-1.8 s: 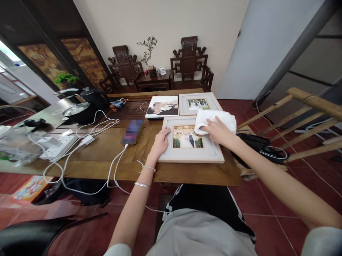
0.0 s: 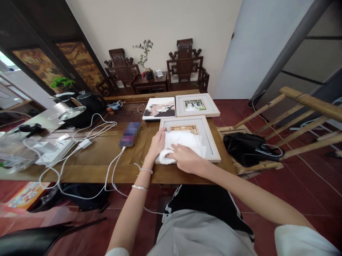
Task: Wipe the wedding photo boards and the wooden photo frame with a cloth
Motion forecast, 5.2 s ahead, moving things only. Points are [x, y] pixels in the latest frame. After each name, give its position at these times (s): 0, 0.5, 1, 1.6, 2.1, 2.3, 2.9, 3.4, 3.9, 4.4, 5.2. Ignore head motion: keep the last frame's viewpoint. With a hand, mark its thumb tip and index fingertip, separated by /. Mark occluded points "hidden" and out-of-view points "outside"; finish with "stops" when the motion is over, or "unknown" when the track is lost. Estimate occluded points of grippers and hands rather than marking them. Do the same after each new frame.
white folded cloth: [182, 146] [213, 135] [201, 126] [199, 132] [197, 125] [202, 146] [194, 117] [195, 147] [182, 126] [201, 117] [208, 133]
right hand: [178, 157]/[168, 158] [221, 144]/[203, 142] [200, 137]/[191, 134] [202, 143]/[186, 139] [197, 137]/[185, 134] [204, 159]/[187, 159] [194, 129]/[182, 124] [197, 160]/[179, 163] [174, 137]/[168, 135] [194, 125]/[188, 123] [210, 144]/[194, 141]

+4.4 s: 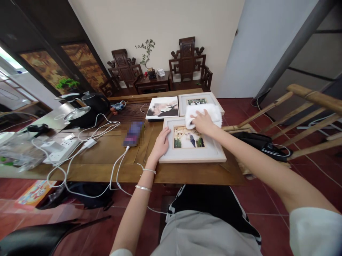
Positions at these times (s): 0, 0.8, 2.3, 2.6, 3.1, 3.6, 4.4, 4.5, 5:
white folded cloth: [204, 116] [212, 132] [203, 121] [212, 151] [183, 148] [207, 107] [205, 144] [203, 135] [204, 128]
right hand: [197, 125]/[191, 122] [213, 143]/[197, 140] [205, 132]/[192, 131] [216, 165]/[195, 162] [181, 159]/[170, 160] [203, 118]/[193, 116] [211, 158]/[191, 155] [208, 147]/[190, 144] [203, 140]/[192, 136]

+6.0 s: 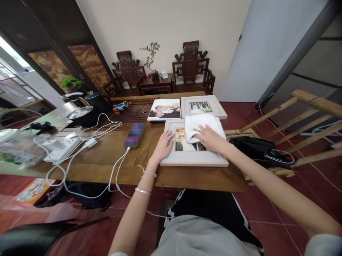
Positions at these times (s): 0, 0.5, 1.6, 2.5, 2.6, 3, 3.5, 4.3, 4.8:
white folded cloth: [204, 127] [202, 145] [195, 143] [198, 154] [192, 152] [185, 126] [208, 118] [219, 131] [223, 141]
left hand: [173, 140]/[175, 134] [173, 140]/[175, 134] [172, 140]/[175, 134] [172, 137]/[175, 133] [168, 133]/[173, 130] [171, 135]/[170, 127] [168, 140]/[173, 132] stops
right hand: [204, 139]/[193, 136] [207, 160]/[191, 156] [200, 158]/[184, 155] [199, 168]/[184, 169] [193, 164]/[178, 164] [176, 136]/[174, 135] [205, 125]/[197, 126] [219, 141]/[206, 140] [222, 153]/[208, 151]

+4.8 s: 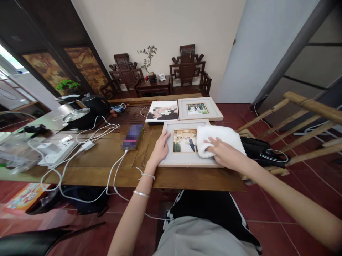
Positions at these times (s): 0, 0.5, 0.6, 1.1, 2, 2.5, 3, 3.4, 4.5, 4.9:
white folded cloth: [220, 142] [190, 150] [188, 148] [213, 112] [202, 133] [203, 138] [202, 137] [199, 124] [184, 133] [183, 148]
left hand: [166, 142]/[172, 134] [166, 141]/[171, 133] [166, 140]/[171, 133] [166, 141]/[172, 134] [167, 141]/[173, 136] [166, 142]/[173, 136] [167, 142]/[173, 136] [166, 142]/[173, 136] [169, 136]/[170, 128] [165, 134]/[170, 129]
right hand: [219, 153]/[206, 151] [187, 163]/[175, 162] [188, 160]/[173, 160] [217, 125]/[201, 121] [205, 144]/[190, 139] [201, 150]/[190, 146] [200, 149]/[187, 144] [196, 135]/[187, 131] [176, 146]/[171, 144] [177, 163]/[169, 160]

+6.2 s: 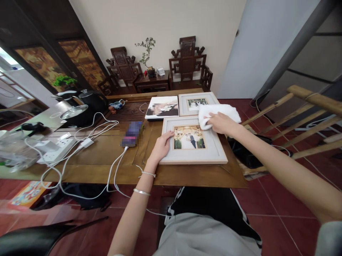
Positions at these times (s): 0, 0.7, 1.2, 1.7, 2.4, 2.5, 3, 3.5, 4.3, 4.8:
white folded cloth: [218, 116] [222, 131] [221, 128] [224, 139] [183, 133] [184, 128] [183, 146] [188, 125] [178, 117] [216, 119]
left hand: [169, 138]/[176, 135] [165, 138]/[175, 131] [167, 132]/[175, 127] [169, 131]/[175, 128] [165, 124]/[171, 122] [167, 125]/[171, 122] [169, 125]/[172, 123] [171, 130]/[172, 123] [164, 139]/[174, 136] [166, 137]/[173, 134]
right hand: [214, 125]/[205, 124] [224, 142]/[211, 144] [220, 138]/[207, 138] [221, 151]/[208, 151] [175, 146]/[169, 143] [176, 142]/[170, 140] [175, 159]/[167, 159] [186, 134]/[176, 133] [175, 126]/[170, 127] [213, 126]/[205, 128]

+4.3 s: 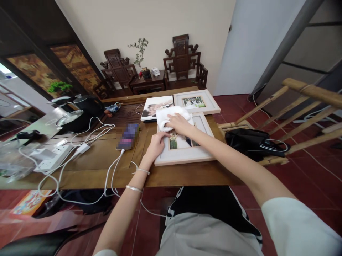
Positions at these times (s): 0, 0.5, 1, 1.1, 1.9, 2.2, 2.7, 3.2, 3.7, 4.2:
white folded cloth: [174, 117] [211, 117] [216, 129] [213, 124] [212, 126] [211, 124] [219, 140] [211, 127] [213, 138] [205, 122]
left hand: [161, 139]/[170, 136] [162, 138]/[170, 134] [162, 138]/[170, 136] [162, 137]/[170, 135] [167, 138]/[169, 130] stops
right hand: [171, 126]/[166, 127] [209, 124]/[201, 127] [215, 138]/[202, 136] [211, 134]/[200, 132] [211, 138]/[199, 134] [211, 136]/[198, 133] [222, 154]/[204, 150] [210, 138]/[197, 134] [215, 151]/[197, 146] [201, 133]/[192, 129]

